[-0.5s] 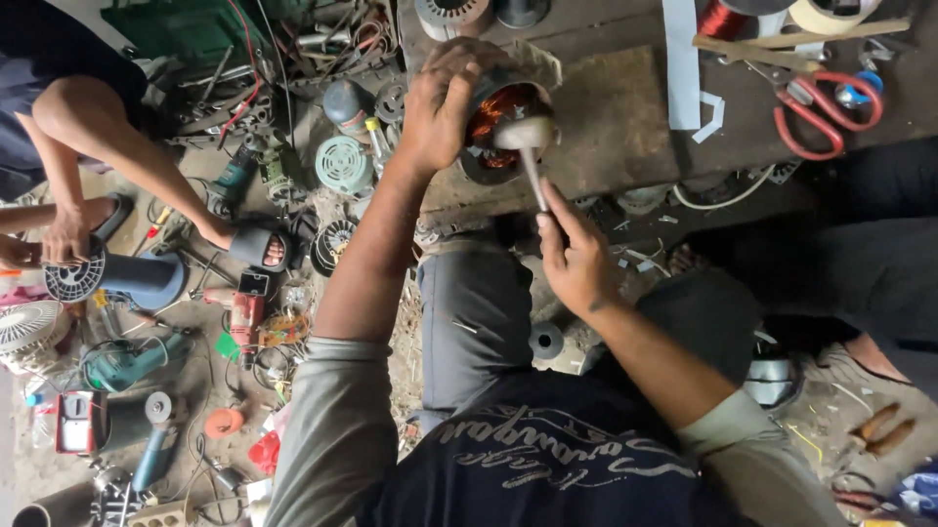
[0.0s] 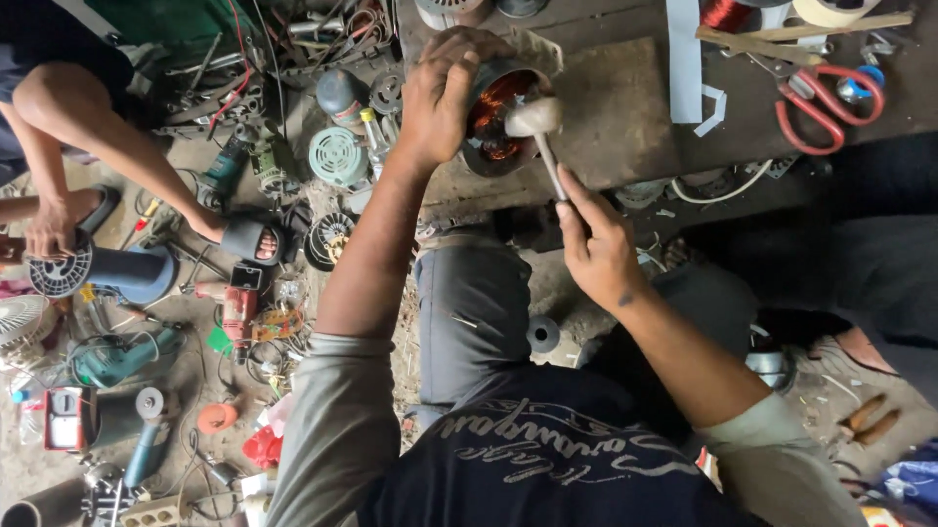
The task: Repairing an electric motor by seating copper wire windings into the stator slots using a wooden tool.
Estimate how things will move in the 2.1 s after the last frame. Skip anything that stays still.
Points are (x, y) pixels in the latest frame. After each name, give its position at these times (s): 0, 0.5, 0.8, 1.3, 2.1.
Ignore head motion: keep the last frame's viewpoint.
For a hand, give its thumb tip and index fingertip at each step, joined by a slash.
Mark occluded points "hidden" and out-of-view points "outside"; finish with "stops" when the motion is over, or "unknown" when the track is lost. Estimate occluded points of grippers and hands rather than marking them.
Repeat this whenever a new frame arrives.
wooden mallet: (545, 149) (543, 163) (550, 160) (561, 146) (728, 102)
motor stator with copper windings: (503, 116) (505, 116) (511, 117) (513, 117) (563, 105)
left hand: (471, 59)/(511, 57) (477, 59)/(510, 53) (479, 61)/(513, 54) (483, 65)/(515, 52) (567, 93)/(575, 60)
right hand: (561, 210)/(563, 171) (586, 199)/(565, 173) (612, 191)/(569, 165) (585, 191)/(579, 154) (556, 135)/(560, 119)

